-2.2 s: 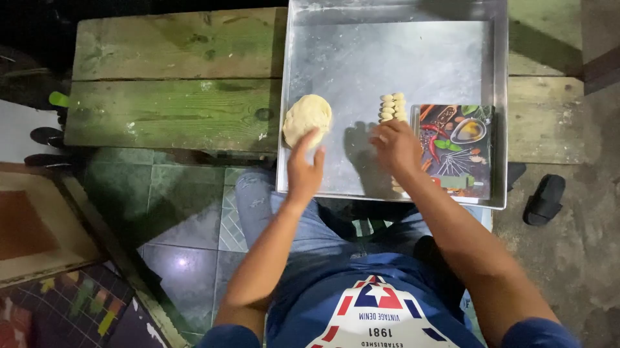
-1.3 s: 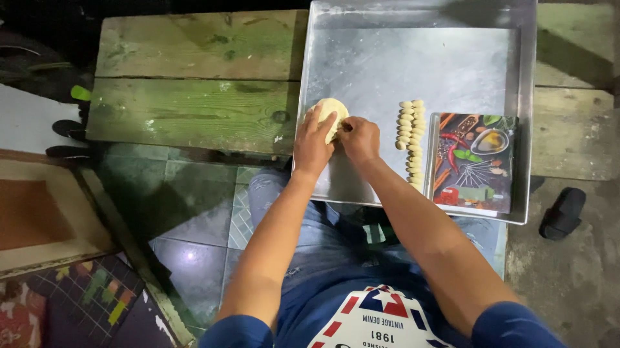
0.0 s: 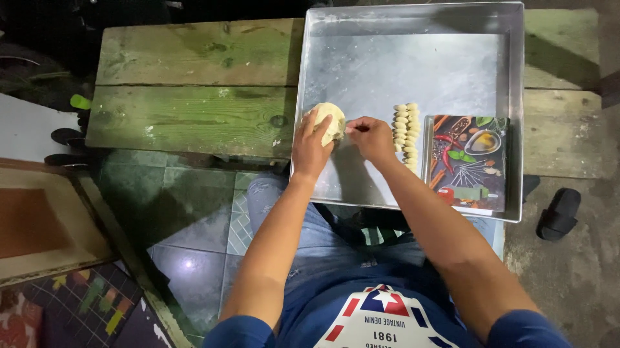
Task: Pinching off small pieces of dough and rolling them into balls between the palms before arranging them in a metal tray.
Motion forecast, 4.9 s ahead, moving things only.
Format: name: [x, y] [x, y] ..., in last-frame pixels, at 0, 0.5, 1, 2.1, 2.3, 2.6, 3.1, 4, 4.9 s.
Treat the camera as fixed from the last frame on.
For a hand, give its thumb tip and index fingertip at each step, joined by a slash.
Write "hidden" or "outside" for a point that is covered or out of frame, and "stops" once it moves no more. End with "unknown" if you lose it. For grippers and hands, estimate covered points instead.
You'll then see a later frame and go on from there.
small dough piece: [349, 129] [366, 121] [385, 112] hidden hidden hidden [408, 126] [456, 137] [464, 138]
right hand: [347, 131]/[348, 129] [341, 133]/[342, 130] [386, 111]/[383, 104] [347, 139]/[345, 133] [349, 142]/[346, 143] [350, 132]/[350, 132] [411, 129]/[407, 118] [463, 143]/[459, 131] [518, 136]/[523, 129]

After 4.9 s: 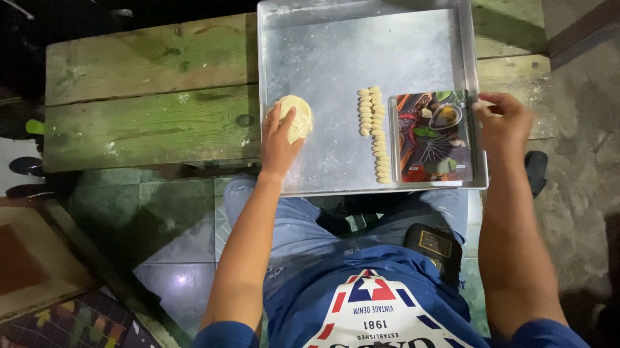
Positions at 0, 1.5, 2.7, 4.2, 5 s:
small dough piece: [426, 113] [352, 160] hidden hidden hidden
left hand: [300, 139]/[294, 111] [355, 154]/[359, 156] [332, 139]/[365, 135] [314, 145]/[371, 136] [299, 139]/[352, 120]
right hand: [475, 105]/[478, 98] [356, 160]/[360, 158] [343, 172]/[341, 175] [323, 245]/[305, 167] [316, 248]/[306, 169]

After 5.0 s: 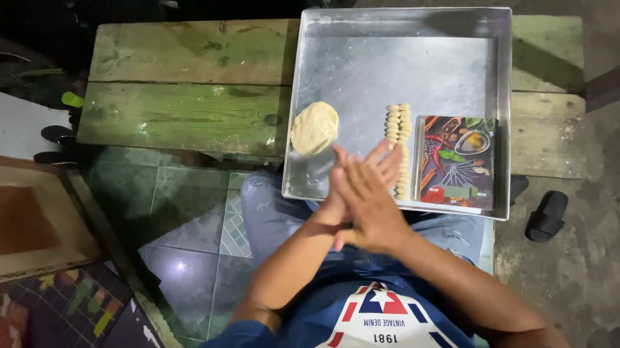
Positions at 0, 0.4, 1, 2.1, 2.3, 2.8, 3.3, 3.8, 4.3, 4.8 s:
left hand: [329, 143]/[382, 133] [337, 144]/[391, 135] [355, 147]/[407, 147] [332, 134]/[360, 106] [365, 148]/[394, 130] [359, 142]/[411, 134] [355, 130]/[410, 129] [315, 167]/[367, 110] [328, 128]/[391, 113] [337, 130]/[396, 128]
right hand: [332, 252]/[333, 173] [326, 254]/[330, 172] [357, 183]/[377, 115] [365, 223]/[376, 136] [383, 187]/[389, 106] [364, 218]/[373, 120] [343, 238]/[348, 141] [331, 252]/[335, 154] [346, 236]/[355, 150] [352, 206]/[367, 132]

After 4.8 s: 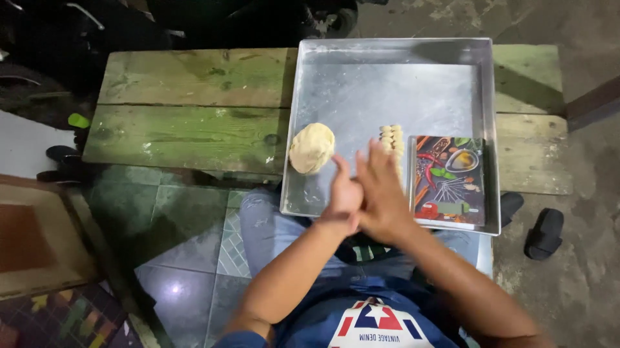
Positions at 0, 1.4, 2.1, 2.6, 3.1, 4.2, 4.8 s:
left hand: [329, 152]/[384, 149] [356, 153]/[414, 159] [319, 154]/[380, 138] [325, 154]/[390, 145] [336, 160]/[397, 154] [354, 164]/[401, 154] [310, 154]/[373, 137]
right hand: [345, 223]/[357, 154] [346, 213]/[367, 138] [339, 258]/[341, 173] [349, 221]/[363, 149] [353, 221]/[373, 135] [328, 278]/[328, 179] [337, 271]/[333, 186]

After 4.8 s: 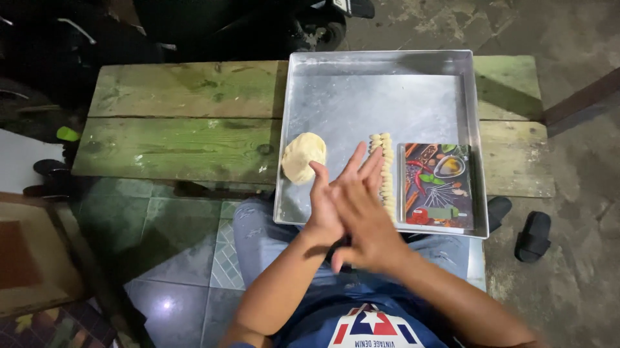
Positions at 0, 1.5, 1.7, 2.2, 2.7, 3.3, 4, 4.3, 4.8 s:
small dough piece: hidden hidden hidden hidden [345, 188] [367, 220] [371, 177] stops
left hand: [304, 161]/[364, 143] [340, 196]/[350, 141] [356, 200]/[360, 137] [334, 170]/[347, 132] [317, 157]/[367, 142] [323, 186]/[354, 180] [318, 189]/[338, 183] [316, 187]/[336, 181] [303, 168]/[298, 147]
right hand: [332, 276]/[327, 191] [391, 199]/[378, 143] [398, 200]/[379, 142] [387, 200]/[366, 141] [443, 170]/[404, 116] [352, 219]/[351, 211] [370, 177]/[375, 174] [371, 179]/[378, 171] [352, 181]/[353, 172]

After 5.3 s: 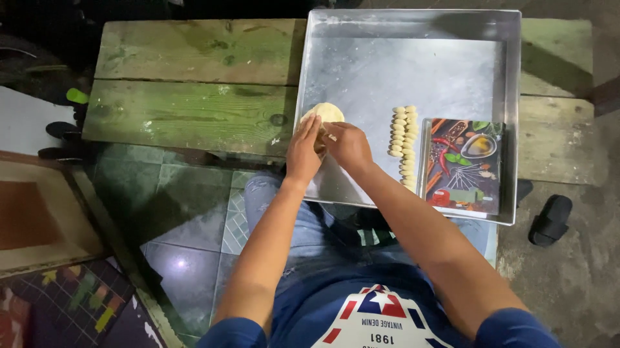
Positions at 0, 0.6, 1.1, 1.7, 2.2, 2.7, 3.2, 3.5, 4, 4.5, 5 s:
small dough piece: hidden hidden hidden hidden [327, 160] [341, 142] [343, 141] [371, 142] [422, 142] [481, 143] [498, 150]
right hand: [324, 139]/[323, 128] [331, 141]/[329, 136] [330, 141]/[333, 140] [330, 143]/[334, 137] [328, 163]/[328, 160] [343, 147]/[339, 135] [342, 142]/[341, 143] [329, 142]/[333, 141] [377, 146]/[375, 133] [487, 143]/[486, 134] [484, 150]/[490, 140]

